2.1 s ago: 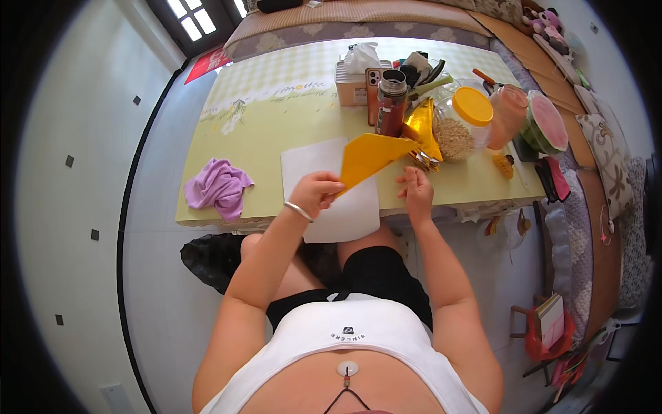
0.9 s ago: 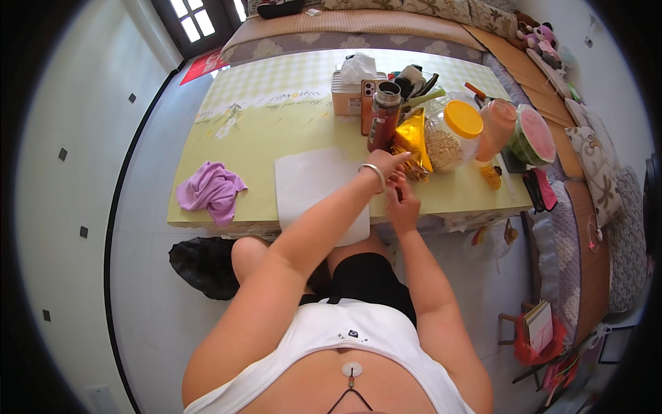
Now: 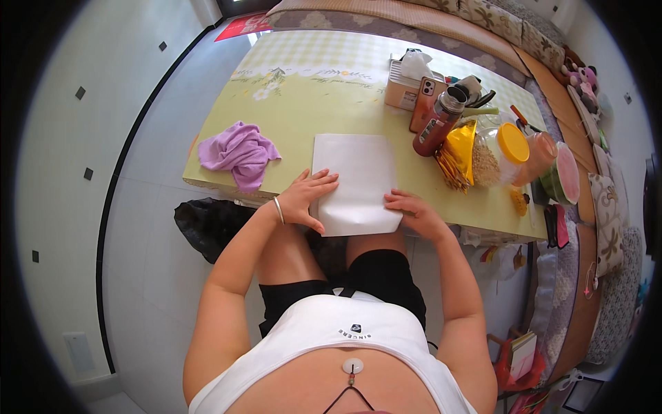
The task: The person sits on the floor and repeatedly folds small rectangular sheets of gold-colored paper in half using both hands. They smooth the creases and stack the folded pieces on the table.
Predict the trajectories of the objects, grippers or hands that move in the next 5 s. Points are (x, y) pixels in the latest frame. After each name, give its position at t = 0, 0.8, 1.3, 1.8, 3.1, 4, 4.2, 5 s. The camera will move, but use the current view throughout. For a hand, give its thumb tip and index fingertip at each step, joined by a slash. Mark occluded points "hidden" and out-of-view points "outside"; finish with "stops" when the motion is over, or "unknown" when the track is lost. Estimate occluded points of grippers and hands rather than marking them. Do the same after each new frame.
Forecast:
gold foil paper sheet: (355, 184) (356, 175) (360, 175) (359, 172) (348, 171) (349, 176) stops
left hand: (323, 234)/(336, 182) (323, 184)/(317, 189) (332, 185)/(338, 179) (330, 185)/(335, 178) (312, 169)/(311, 161) (312, 163)/(313, 168) (317, 170)/(316, 172) (322, 175)/(319, 175)
right hand: (400, 217)/(386, 204) (389, 176)/(396, 183) (388, 177)/(398, 174) (343, 213)/(348, 182) (378, 173)/(389, 155) (384, 165)/(383, 171) (384, 167)/(383, 172) (388, 173)/(387, 178)

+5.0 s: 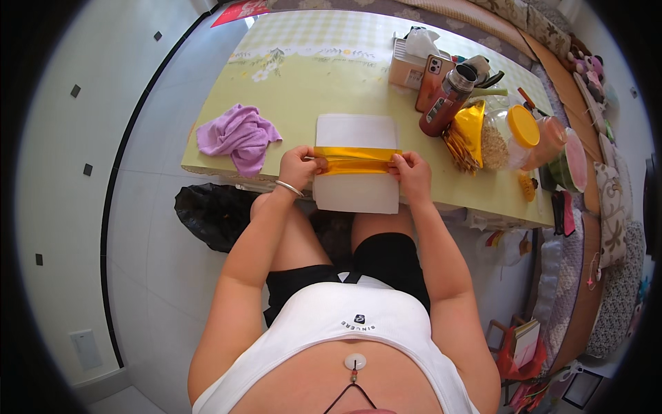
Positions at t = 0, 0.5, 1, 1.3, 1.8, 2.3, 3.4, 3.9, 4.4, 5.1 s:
gold foil paper sheet: (357, 160) (357, 167) (358, 169) (358, 170) (355, 171) (361, 169) (369, 149) (360, 161) (357, 165) (361, 158)
left hand: (326, 156)/(323, 156) (327, 166)/(320, 168) (327, 173)/(318, 173) (328, 171)/(325, 161) (315, 182)/(339, 167) (344, 179)/(344, 171) (357, 174)/(360, 162) (338, 188)/(337, 184) (333, 180)/(330, 174) (353, 173)/(347, 149)
right hand: (395, 154)/(394, 159) (393, 161)/(396, 167) (392, 165)/(399, 170) (391, 166)/(398, 168) (362, 194)/(370, 164) (388, 181)/(388, 165) (384, 190)/(384, 189) (376, 185)/(378, 181) (375, 172)/(379, 168) (379, 154)/(386, 153)

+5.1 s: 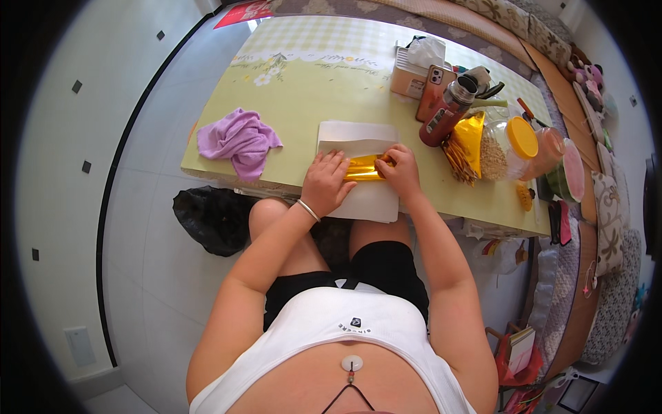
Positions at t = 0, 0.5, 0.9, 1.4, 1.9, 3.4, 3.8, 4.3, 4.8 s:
gold foil paper sheet: (360, 167) (357, 163) (359, 165) (360, 165) (357, 167) (352, 152) (353, 152) (352, 169) (349, 169)
left hand: (352, 181)/(347, 158) (347, 177)/(346, 155) (361, 196)/(356, 168) (361, 196)/(357, 168) (346, 211)/(344, 170) (361, 166)/(354, 170) (359, 169)/(351, 171) (326, 201)/(331, 184) (321, 186)/(328, 176)
right hand: (378, 162)/(385, 162) (380, 161)/(385, 161) (385, 159)/(391, 161) (383, 158)/(392, 156) (370, 197)/(375, 167) (359, 200)/(367, 166) (353, 205)/(366, 165) (375, 192)/(371, 183) (356, 193)/(359, 184)

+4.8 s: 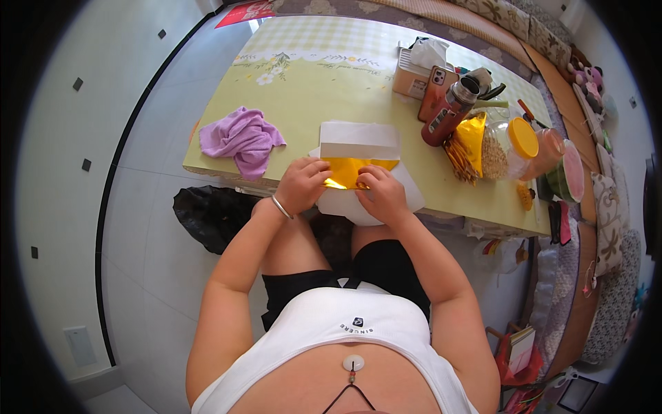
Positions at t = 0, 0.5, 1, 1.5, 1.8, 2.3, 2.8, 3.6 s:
gold foil paper sheet: (353, 168) (353, 169) (351, 171) (350, 170) (348, 171) (360, 173) (362, 178) (358, 152)
left hand: (324, 184)/(332, 174) (332, 185)/(332, 177) (331, 172)/(325, 172) (331, 185)/(335, 175) (337, 192)/(344, 181) (341, 166)/(339, 146) (341, 187)/(345, 170) (326, 164)/(325, 157)
right hand: (360, 192)/(363, 183) (350, 189)/(358, 185) (355, 183)/(360, 180) (354, 184)/(349, 169) (354, 182)/(350, 168) (384, 159)/(380, 135) (377, 182)/(374, 159) (387, 155)/(388, 152)

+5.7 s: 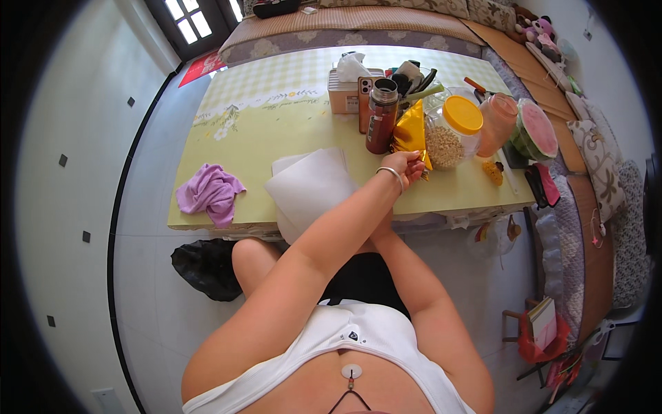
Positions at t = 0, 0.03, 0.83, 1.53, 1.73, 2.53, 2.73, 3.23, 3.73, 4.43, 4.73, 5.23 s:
gold foil paper sheet: (313, 190) (313, 190) (326, 198) (327, 209) (328, 210) (319, 205) (316, 196) (320, 205) (322, 199) (326, 193) (324, 194) (321, 190)
left hand: (416, 150)/(417, 154) (418, 151)/(418, 156) (313, 248)/(322, 213) (292, 241)/(308, 211) (297, 246)/(312, 213) (282, 221)/(281, 219) (280, 217)/(276, 217) (280, 214)/(283, 208) (282, 225)/(292, 209) (291, 212)/(286, 217) (291, 213)/(286, 217) (289, 212)/(282, 211)
right hand: (350, 206)/(359, 188) (351, 206)/(359, 188) (355, 203)/(354, 198) (372, 228)/(349, 214) (372, 230)/(352, 219) (342, 200)/(345, 197) (338, 195)/(347, 193) (354, 207)/(351, 200) (355, 203)/(354, 195) (354, 192)/(363, 194) (354, 193)/(362, 195) (355, 193)/(356, 190)

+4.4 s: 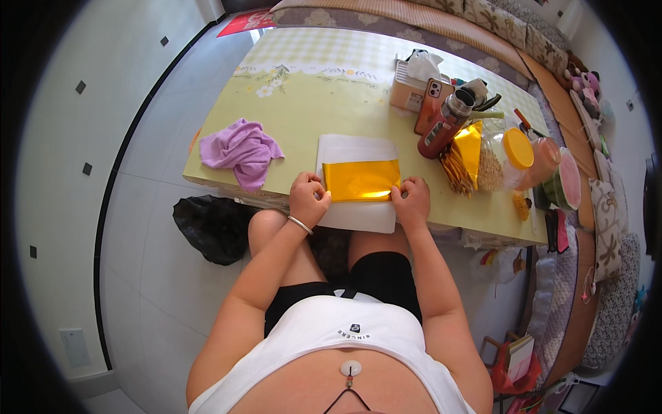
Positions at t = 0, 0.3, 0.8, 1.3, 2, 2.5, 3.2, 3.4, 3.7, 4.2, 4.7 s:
gold foil paper sheet: (361, 181) (359, 181) (358, 177) (360, 175) (358, 179) (360, 178) (359, 178) (355, 177) (356, 169) (356, 178) (356, 189)
left hand: (326, 192)/(320, 195) (326, 192)/(320, 196) (325, 191)/(319, 189) (322, 188)/(317, 188) (319, 191)/(316, 182) (332, 193)/(346, 181) (329, 175)/(328, 151) (324, 173)/(321, 160) (320, 160)/(322, 156) (325, 166)/(323, 170) (323, 177)/(315, 180)
right hand: (394, 189)/(402, 193) (394, 190)/(401, 194) (396, 190)/(397, 187) (394, 192)/(399, 193) (394, 189)/(400, 195) (373, 192)/(382, 169) (399, 184)/(406, 168) (387, 179)/(399, 164) (385, 168)/(388, 160) (391, 169)/(392, 176) (388, 185)/(390, 192)

